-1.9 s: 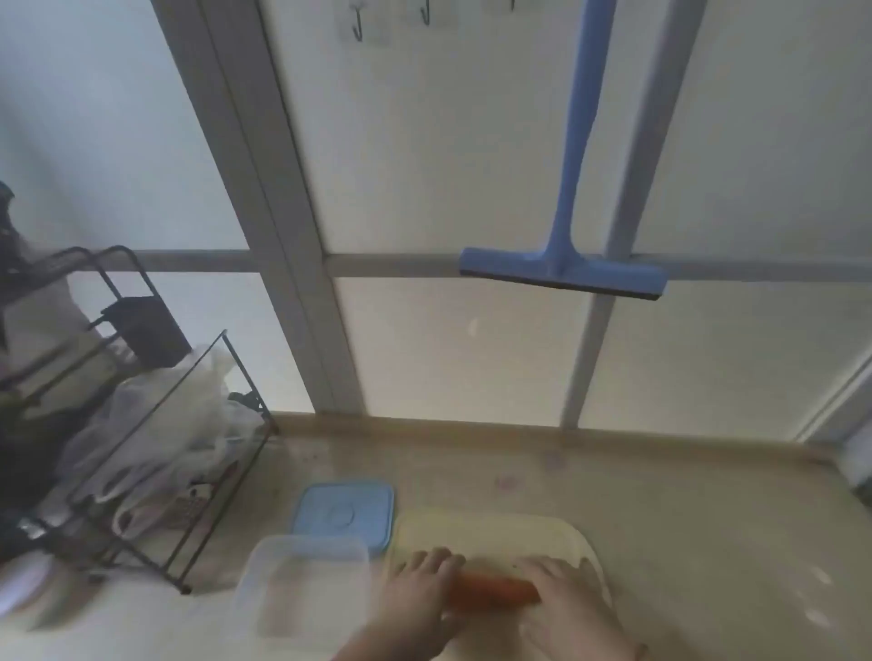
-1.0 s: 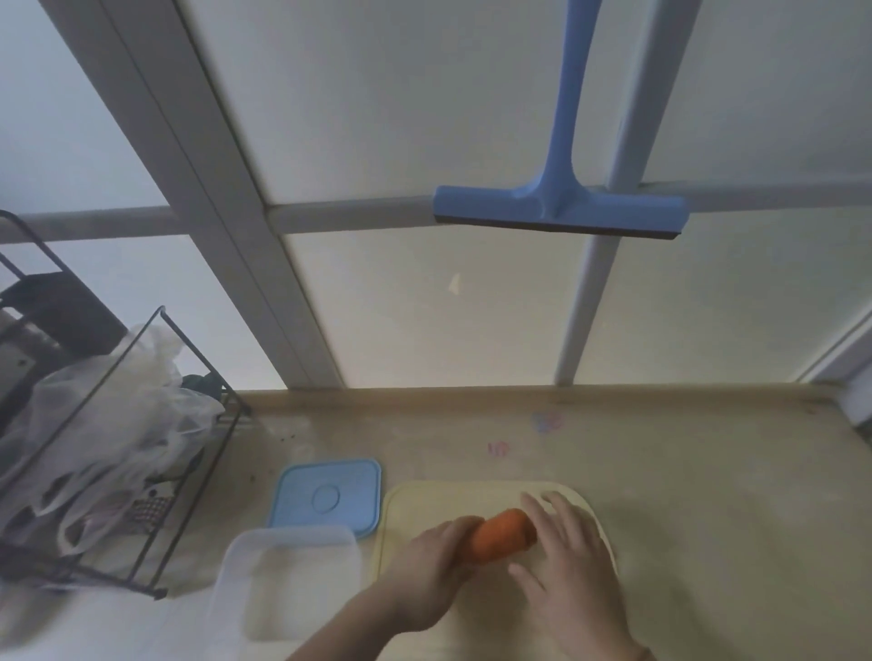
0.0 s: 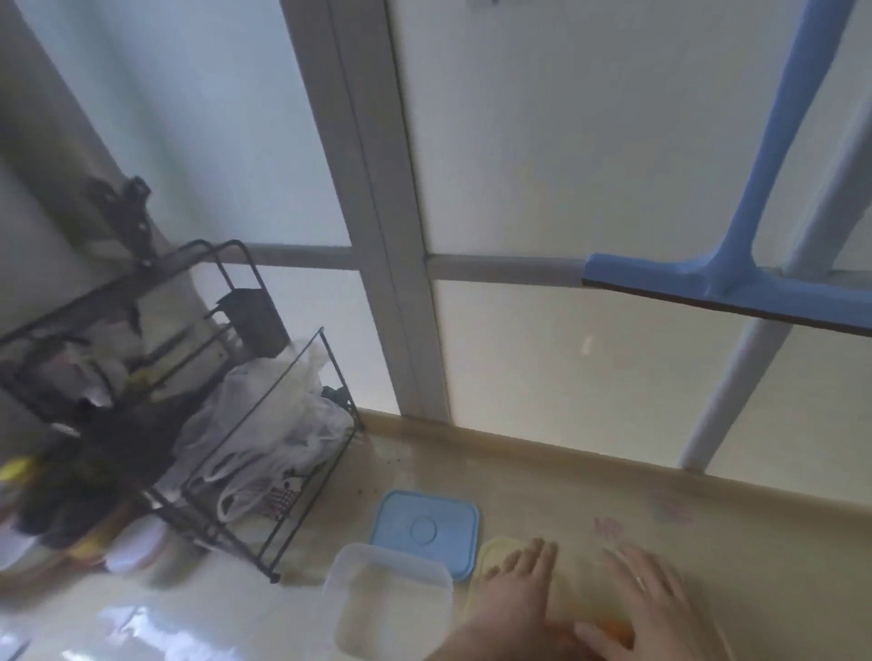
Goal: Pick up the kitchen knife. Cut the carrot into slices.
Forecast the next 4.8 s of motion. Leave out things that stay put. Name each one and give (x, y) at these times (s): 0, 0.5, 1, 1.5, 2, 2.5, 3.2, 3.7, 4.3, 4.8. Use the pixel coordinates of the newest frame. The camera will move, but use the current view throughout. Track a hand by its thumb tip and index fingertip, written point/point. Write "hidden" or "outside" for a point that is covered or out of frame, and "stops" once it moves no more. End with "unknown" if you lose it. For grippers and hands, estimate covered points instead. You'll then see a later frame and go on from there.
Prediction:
orange carrot: (579, 635) (579, 635) (579, 635) (579, 635) (579, 635) (579, 635) (589, 645) outside outside outside
black-handled kitchen knife: hidden (80, 244) (143, 247) (130, 230) (233, 190) (672, 643) outside outside outside outside
left hand: (578, 633)/(553, 531) (175, 324)/(172, 303) (136, 284)/(132, 264) (133, 254)/(127, 241) (212, 181)/(226, 191) (644, 576)/(660, 579) outside/(624, 596) outside/(630, 626) outside outside
right hand: (577, 619)/(598, 574) (189, 327)/(197, 310) (111, 215)/(164, 182) (108, 161)/(120, 135) (289, 62)/(320, 51) outside outside outside outside outside

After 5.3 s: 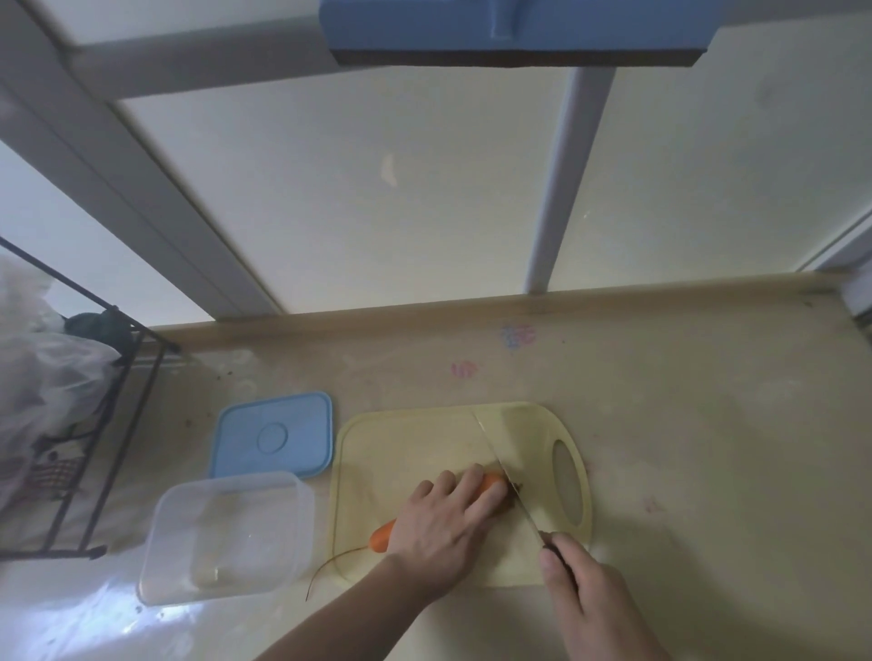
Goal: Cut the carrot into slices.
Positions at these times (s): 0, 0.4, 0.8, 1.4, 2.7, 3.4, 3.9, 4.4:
black-handled kitchen knife: (523, 504) (537, 534) (534, 522) (547, 460) (550, 477) (520, 513) (517, 504) (505, 483)
right hand: (540, 559)/(529, 561) (561, 604)/(542, 601) (554, 583)/(540, 584) (568, 494)/(570, 526) (579, 510)/(585, 534) (545, 574)/(533, 541) (535, 565)/(509, 536) (520, 523)/(497, 496)

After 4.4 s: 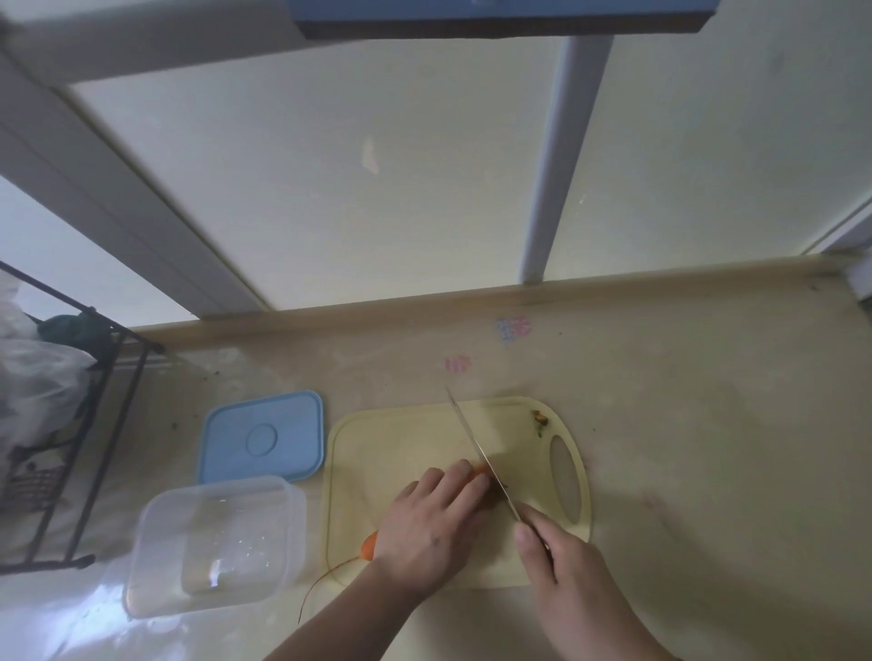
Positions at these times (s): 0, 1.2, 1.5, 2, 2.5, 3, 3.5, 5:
black-handled kitchen knife: (500, 485) (494, 477) (505, 496) (528, 475) (510, 509) (498, 490) (498, 495) (483, 479)
right hand: (516, 527)/(492, 498) (511, 516)/(521, 531) (522, 530)/(530, 555) (554, 492)/(557, 552) (529, 554)/(548, 577) (517, 525)/(523, 550) (511, 533)/(515, 552) (495, 512)/(494, 524)

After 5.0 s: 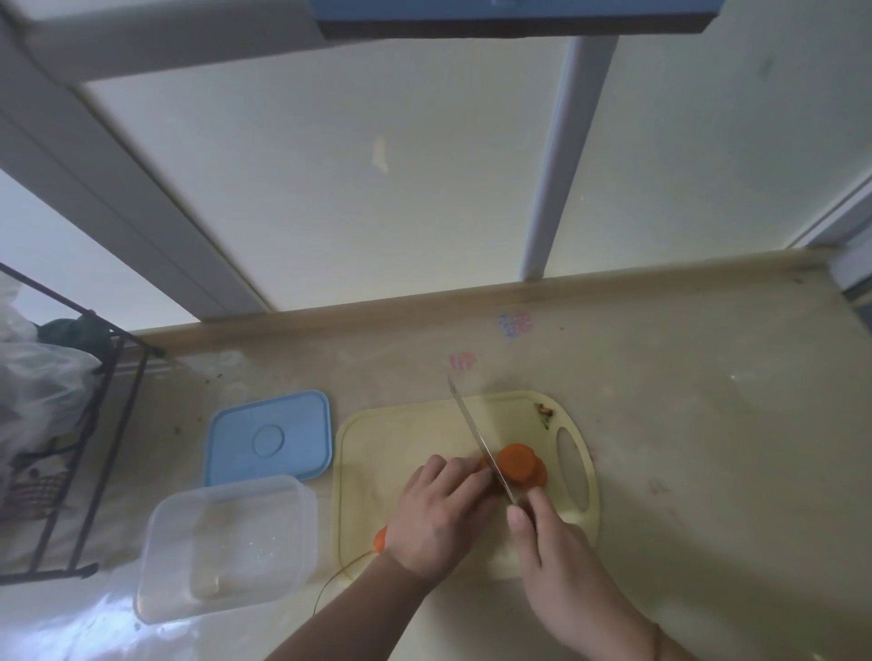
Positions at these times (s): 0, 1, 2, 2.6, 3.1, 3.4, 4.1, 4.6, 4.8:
black-handled kitchen knife: (497, 470) (487, 454) (504, 489) (480, 457) (498, 480) (502, 467) (496, 490) (480, 456) (502, 495)
left hand: (495, 494)/(492, 475) (491, 497)/(490, 475) (479, 492)/(485, 476) (490, 497)/(488, 478) (484, 493)/(485, 475) stops
right hand: (511, 501)/(509, 514) (496, 479)/(500, 489) (526, 529)/(546, 556) (491, 483)/(494, 495) (510, 512)/(516, 528) (522, 508)/(531, 532) (520, 530)/(539, 558) (495, 485)/(494, 501) (521, 538)/(534, 568)

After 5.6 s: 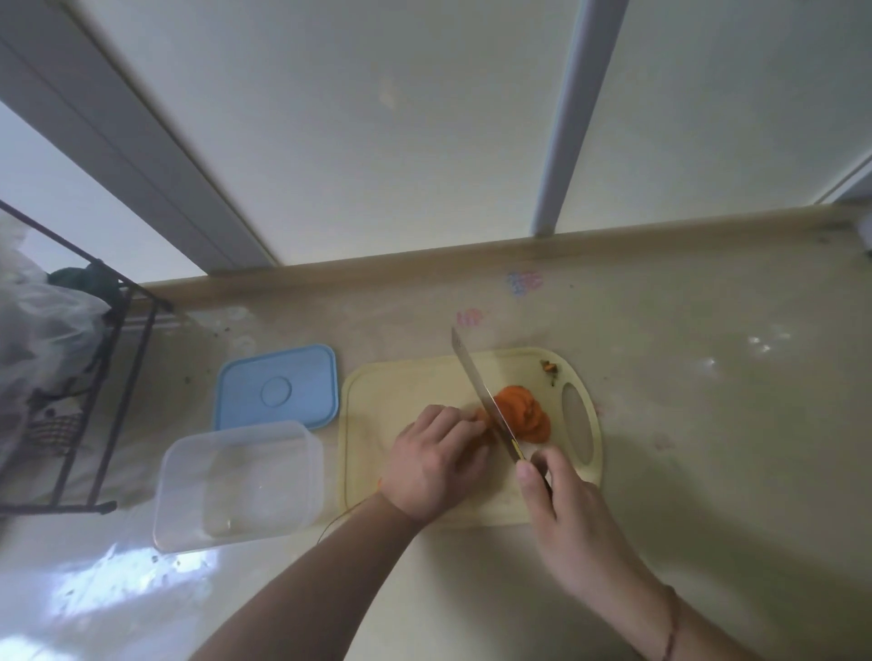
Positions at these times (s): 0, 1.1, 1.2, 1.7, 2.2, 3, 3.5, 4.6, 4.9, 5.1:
black-handled kitchen knife: (501, 424) (481, 406) (486, 416) (481, 412) (488, 390) (487, 435) (480, 424) (492, 431) (481, 439) (481, 438)
left hand: (482, 441)/(478, 425) (483, 441)/(479, 426) (481, 438)/(476, 424) (482, 439)/(477, 425) (476, 440)/(476, 423) (475, 442)/(469, 435) (478, 439)/(471, 429) (463, 446)/(465, 428) stops
right hand: (518, 462)/(531, 487) (494, 435)/(495, 455) (500, 449)/(504, 473) (490, 437)/(494, 459) (506, 418)/(510, 442) (506, 468)/(520, 498) (492, 455)/(502, 480) (512, 462)/(521, 490) (501, 477)/(516, 501) (497, 476)/(513, 505)

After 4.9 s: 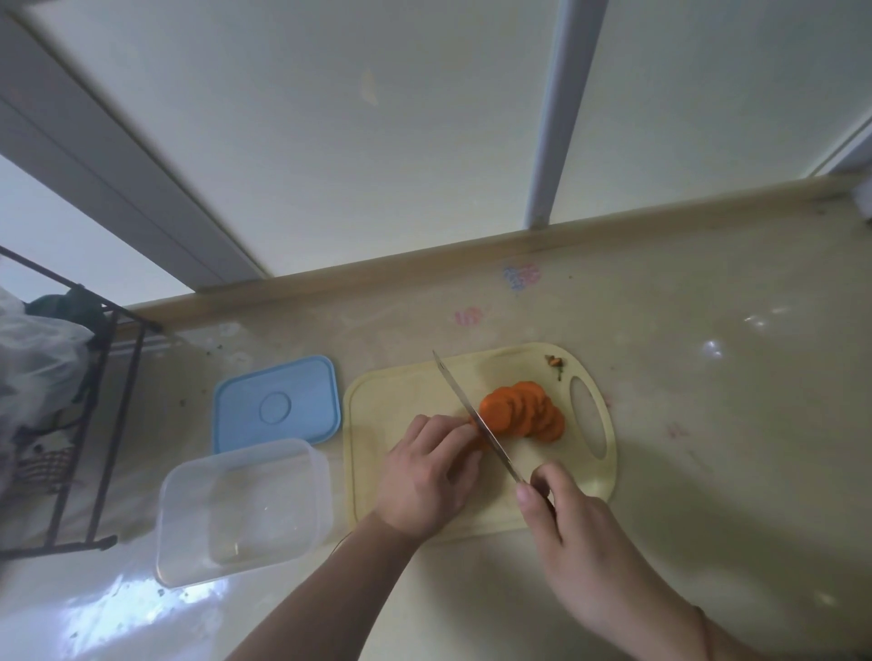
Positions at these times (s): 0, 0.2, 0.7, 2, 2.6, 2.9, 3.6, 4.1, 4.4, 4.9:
black-handled kitchen knife: (493, 443) (493, 442) (485, 433) (491, 448) (496, 459) (472, 420) (481, 447) (464, 420) (475, 440) (458, 414)
left hand: (474, 449)/(474, 429) (477, 448)/(478, 434) (478, 446)/(474, 430) (473, 448)/(468, 437) (475, 446)/(469, 436) (474, 447)/(468, 436) (462, 451)/(459, 435) (465, 449)/(462, 442) (465, 445)/(459, 436) (464, 446)/(459, 434)
right hand: (518, 481)/(535, 505) (513, 480)/(532, 510) (503, 474)/(517, 501) (515, 488)/(533, 518) (513, 500)/(529, 528) (486, 453)/(492, 475) (509, 490)/(525, 513) (479, 452)/(491, 477) (493, 476)/(506, 504) (474, 443)/(480, 463)

